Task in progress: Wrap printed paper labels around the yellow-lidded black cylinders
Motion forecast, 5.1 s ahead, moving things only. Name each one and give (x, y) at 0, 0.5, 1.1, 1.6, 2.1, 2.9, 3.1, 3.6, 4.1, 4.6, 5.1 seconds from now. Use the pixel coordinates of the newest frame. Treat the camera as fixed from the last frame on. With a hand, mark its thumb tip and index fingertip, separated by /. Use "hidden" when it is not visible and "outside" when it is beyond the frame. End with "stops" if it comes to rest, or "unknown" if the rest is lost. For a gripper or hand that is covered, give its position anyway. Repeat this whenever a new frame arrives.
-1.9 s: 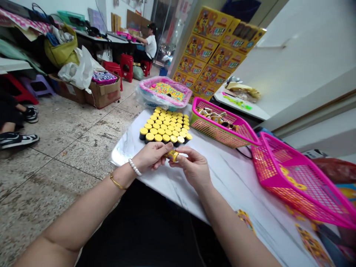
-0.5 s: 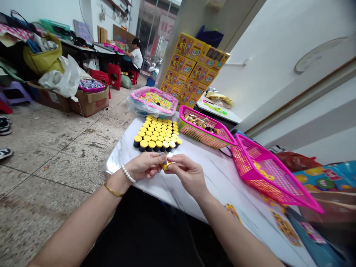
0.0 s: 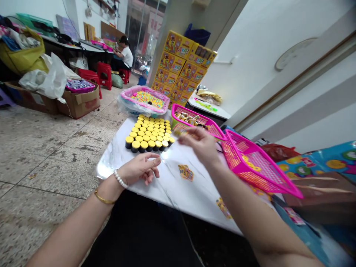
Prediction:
printed yellow label: (185, 172) (185, 173) (168, 172) (153, 193) (155, 188) (144, 180) (142, 180) (146, 171) (148, 165) (152, 165) (154, 170)
yellow-lidded black cylinder: (165, 145) (165, 145) (165, 145) (165, 145) (165, 145) (165, 145) (165, 145) (165, 145) (175, 149) (164, 164) (164, 172)
left hand: (165, 158)/(162, 161) (169, 166)/(163, 170) (173, 174)/(163, 173) (142, 186)/(135, 198) (143, 186)/(140, 194) (146, 186)/(135, 180) (144, 180)/(134, 182) (149, 169)/(142, 177) (150, 165)/(145, 168) (153, 161)/(148, 166) (151, 165)/(145, 160)
right hand: (173, 144)/(177, 141) (189, 171)/(189, 173) (170, 173)/(176, 173) (157, 186)/(154, 196) (161, 183)/(159, 196) (151, 179)/(151, 188) (147, 180)/(147, 190) (164, 149)/(165, 144) (171, 150)/(175, 146) (166, 167)/(167, 160) (166, 177)/(166, 167)

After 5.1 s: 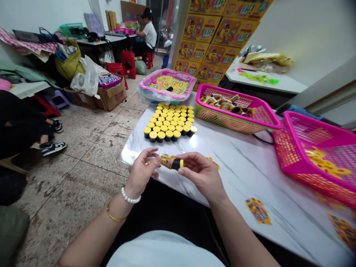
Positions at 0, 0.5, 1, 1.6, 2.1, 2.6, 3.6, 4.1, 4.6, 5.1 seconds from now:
printed yellow label: (166, 161) (165, 165) (171, 161) (171, 158) (173, 164) (177, 166) (179, 160) hidden hidden hidden
printed yellow label: hidden hidden hidden hidden hidden hidden hidden (209, 165) (206, 162) (193, 163)
left hand: (162, 157)/(159, 151) (171, 164)/(170, 158) (179, 157)/(178, 155) (180, 161)/(177, 153) (180, 162)/(176, 165) (181, 160)/(174, 167) (181, 157)/(178, 161) (181, 162)/(175, 161) (183, 166)/(177, 168) (183, 163)/(177, 160)
right hand: (176, 169)/(179, 160) (177, 170)/(181, 161) (177, 167)/(179, 159) (176, 163)/(177, 159) (178, 164)/(177, 162) (184, 165)/(183, 164) (181, 160)/(179, 154) (212, 156)/(212, 154) (209, 162)/(208, 163) (193, 163)/(194, 158)

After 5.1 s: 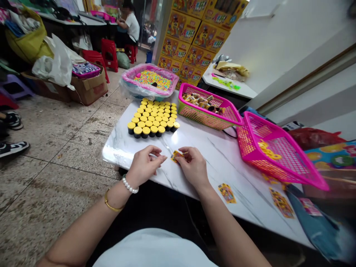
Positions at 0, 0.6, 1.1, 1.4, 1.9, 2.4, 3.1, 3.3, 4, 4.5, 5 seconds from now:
printed yellow label: (176, 156) (170, 155) (174, 150) (167, 154) (153, 156) (146, 157) (149, 147) (150, 147) (149, 154) (155, 154) (156, 155)
yellow-lidded black cylinder: (161, 131) (161, 131) (161, 131) (161, 131) (161, 131) (161, 131) (161, 146) (160, 146) (153, 155) (157, 155) (158, 155)
printed yellow label: (175, 159) (166, 165) (165, 161) stops
left hand: (168, 156)/(162, 154) (164, 150)/(162, 157) (161, 156)/(160, 160) (157, 156)/(158, 160) (152, 153)/(148, 158) (147, 155)/(142, 157) (149, 146)/(146, 148) (150, 145)/(147, 147) (160, 152)/(157, 152) (160, 153)/(159, 152) (159, 148)/(156, 156)
right hand: (177, 155)/(178, 151) (172, 154)/(174, 166) (176, 151)/(174, 159) (168, 152)/(168, 167) (155, 158)/(155, 168) (160, 134)/(161, 132) (165, 143)/(162, 143) (162, 146)/(163, 142) (159, 161)/(157, 152) (164, 160)/(164, 154) (162, 160)/(163, 155)

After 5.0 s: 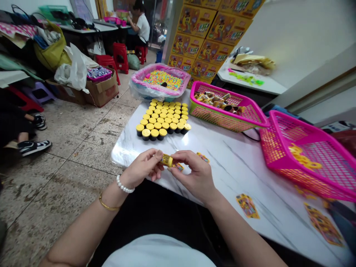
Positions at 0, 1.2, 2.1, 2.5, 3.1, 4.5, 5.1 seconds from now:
printed yellow label: (165, 159) (223, 101) hidden hidden hidden hidden hidden
yellow-lidded black cylinder: (166, 160) (225, 100) hidden hidden hidden hidden hidden
printed yellow label: (177, 168) (177, 168) (175, 164) (161, 170) (161, 167) (145, 159) (143, 153)
yellow-lidded black cylinder: (162, 134) (162, 134) (162, 134) (162, 134) (162, 134) (164, 133) (161, 151)
left hand: (167, 153)/(164, 160) (171, 153)/(170, 158) (166, 162)/(160, 163) (159, 161)/(158, 165) (160, 165)/(161, 166) (147, 155)/(146, 157) (147, 149)/(146, 151)
right hand: (171, 165)/(172, 160) (219, 102)/(224, 91) (180, 163)/(178, 165) (166, 165)/(173, 158) (168, 162)/(173, 156) (161, 136)/(164, 131) (164, 152)/(166, 147)

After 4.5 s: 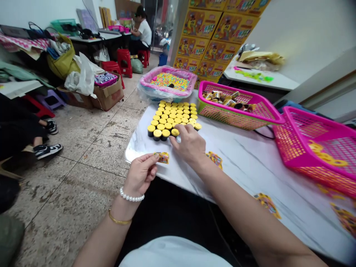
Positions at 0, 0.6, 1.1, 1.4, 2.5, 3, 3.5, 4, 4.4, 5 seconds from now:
printed yellow label: (162, 158) (162, 152) (164, 153) (168, 153) (181, 156) (185, 160) (181, 159) (184, 163) (184, 163) (183, 166)
yellow-lidded black cylinder: (175, 133) (176, 150) (177, 153) (177, 153) (183, 157) (187, 162) (183, 160) (186, 164) (186, 165) (185, 168)
left hand: (162, 155)/(160, 157) (161, 149)/(160, 151) (163, 146)/(161, 152) (165, 150)/(165, 153) (186, 156)/(185, 155) (189, 151)/(186, 158) (186, 149)/(181, 158) (188, 149)/(182, 165) (188, 149)/(182, 166) (190, 151)/(181, 168)
right hand: (172, 137)/(175, 131) (179, 151)/(180, 147) (176, 157)/(182, 150) (175, 158)/(181, 149) (186, 157)/(184, 161) (187, 166)/(190, 157) (187, 165)/(187, 154) (188, 164)/(189, 159) (188, 166)/(189, 163) (187, 170)/(188, 165)

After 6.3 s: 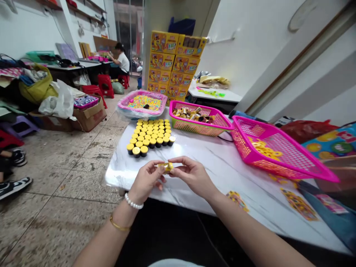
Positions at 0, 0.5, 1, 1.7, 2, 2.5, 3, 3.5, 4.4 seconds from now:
printed yellow label: (166, 168) (166, 175) (166, 176) (197, 114) hidden hidden hidden hidden hidden
yellow-lidded black cylinder: (168, 168) (168, 175) (168, 176) (196, 113) hidden hidden hidden hidden hidden
printed yellow label: hidden hidden hidden (190, 168) (188, 169) (170, 172) (160, 179) (153, 180) (129, 176)
left hand: (167, 166)/(165, 164) (170, 178)/(169, 171) (170, 171)/(166, 175) (166, 167)/(166, 163) (167, 171)/(168, 173) (171, 174)/(169, 175) (155, 176)/(155, 185) (146, 177)/(146, 179) (134, 174)/(132, 179)
right hand: (170, 170)/(171, 164) (169, 170)/(170, 174) (172, 173)/(171, 172) (195, 117)/(198, 114) (189, 167)/(188, 166) (176, 173)/(176, 174) (164, 169)/(169, 184) (161, 173)/(164, 188) (143, 153)/(147, 152)

